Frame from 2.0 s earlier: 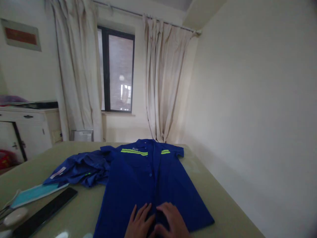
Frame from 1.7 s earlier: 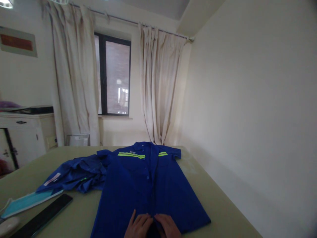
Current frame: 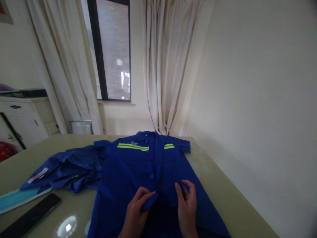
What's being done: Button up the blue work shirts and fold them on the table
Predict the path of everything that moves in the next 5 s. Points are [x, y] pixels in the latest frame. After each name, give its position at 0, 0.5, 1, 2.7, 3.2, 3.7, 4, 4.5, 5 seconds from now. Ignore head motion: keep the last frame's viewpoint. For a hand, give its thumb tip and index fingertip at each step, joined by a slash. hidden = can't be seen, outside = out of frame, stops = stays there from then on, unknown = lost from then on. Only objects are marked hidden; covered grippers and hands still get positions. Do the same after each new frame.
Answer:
blue work shirt with neon yellow stripes: [155, 178] [155, 182] [155, 186] [150, 205] [151, 208] [152, 211] [131, 191] [96, 181] [96, 179]
left hand: [148, 203]/[157, 194] [154, 210]/[159, 207] [155, 206]/[157, 205] outside [156, 201]/[158, 190] [164, 208]/[165, 191] [125, 153]/[131, 148] [114, 176]/[115, 164] [171, 208]/[174, 199]
right hand: [178, 187]/[183, 183] [161, 198]/[163, 199] [161, 197]/[161, 191] unknown

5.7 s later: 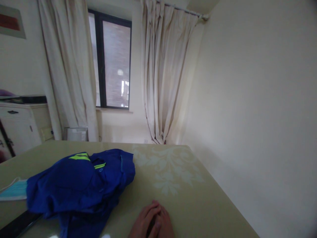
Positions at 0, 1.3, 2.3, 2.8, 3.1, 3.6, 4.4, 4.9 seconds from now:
blue work shirt with neon yellow stripes: [85, 186] [85, 186] [85, 186] [86, 189] [91, 203] [87, 223] outside outside
left hand: [159, 223]/[162, 210] [160, 224]/[163, 216] [155, 213]/[157, 214] [99, 169]/[98, 172] [102, 204]/[104, 203] [102, 203]/[98, 180] [97, 203]/[99, 182] [102, 175]/[104, 167]
right hand: [153, 220]/[147, 205] [154, 220]/[150, 205] [149, 226]/[147, 207] [147, 224]/[147, 206] [149, 216]/[150, 202] [128, 204]/[133, 185] [124, 187]/[128, 174] [161, 176]/[157, 179]

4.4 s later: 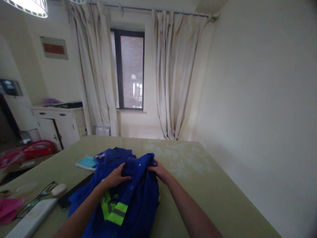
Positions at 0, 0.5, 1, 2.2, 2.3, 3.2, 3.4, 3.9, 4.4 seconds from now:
blue work shirt with neon yellow stripes: [126, 198] [141, 195] [142, 207] [187, 151] [186, 166] [175, 179] [174, 180] [176, 175] [178, 174]
left hand: [129, 177]/[128, 164] [136, 153]/[136, 149] [135, 175]/[140, 174] [161, 88]/[160, 79] [169, 110]/[166, 95] unknown
right hand: [147, 168]/[148, 160] [175, 160]/[172, 162] [185, 199]/[177, 184] [233, 66]/[206, 72] [193, 95]/[192, 92] [198, 190]/[195, 183] [189, 175]/[188, 176] [174, 188]/[174, 179] [174, 188]/[174, 180]

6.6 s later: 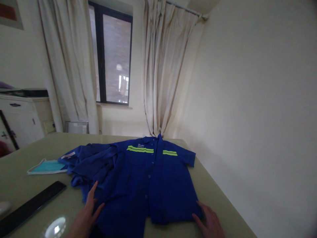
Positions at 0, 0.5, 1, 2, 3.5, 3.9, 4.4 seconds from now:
blue work shirt with neon yellow stripes: [150, 180] [152, 179] [156, 192] [153, 172] [153, 175] stops
left hand: [108, 193]/[102, 180] [92, 193]/[95, 182] unknown
right hand: [195, 213]/[196, 203] [210, 188]/[211, 181] [213, 218]/[213, 212] [167, 165]/[163, 169] [155, 203]/[150, 194] [155, 200]/[151, 195] [159, 198]/[154, 192]

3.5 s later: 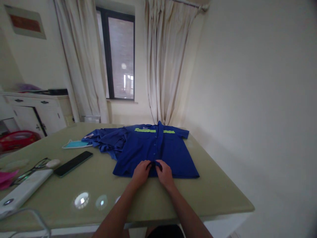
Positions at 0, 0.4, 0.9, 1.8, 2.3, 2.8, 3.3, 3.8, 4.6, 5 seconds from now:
right hand: [158, 166]/[154, 161] [158, 164]/[155, 161] [161, 161]/[157, 158] [157, 166]/[154, 165] [157, 165]/[154, 166] [157, 165]/[154, 166] [159, 165]/[156, 166] [158, 168]/[155, 169] stops

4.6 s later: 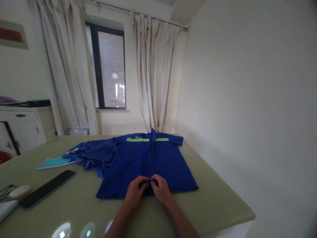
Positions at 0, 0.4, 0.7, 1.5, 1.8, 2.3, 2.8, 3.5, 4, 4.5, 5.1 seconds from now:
left hand: [147, 182]/[150, 180] [147, 183]/[149, 182] [147, 183]/[148, 181] [148, 180]/[149, 179] [149, 183]/[149, 181] [147, 182]/[148, 184] [147, 181]/[147, 183] [145, 180]/[146, 185] [148, 185]/[146, 185] [147, 187]/[147, 189] [146, 183]/[146, 184]

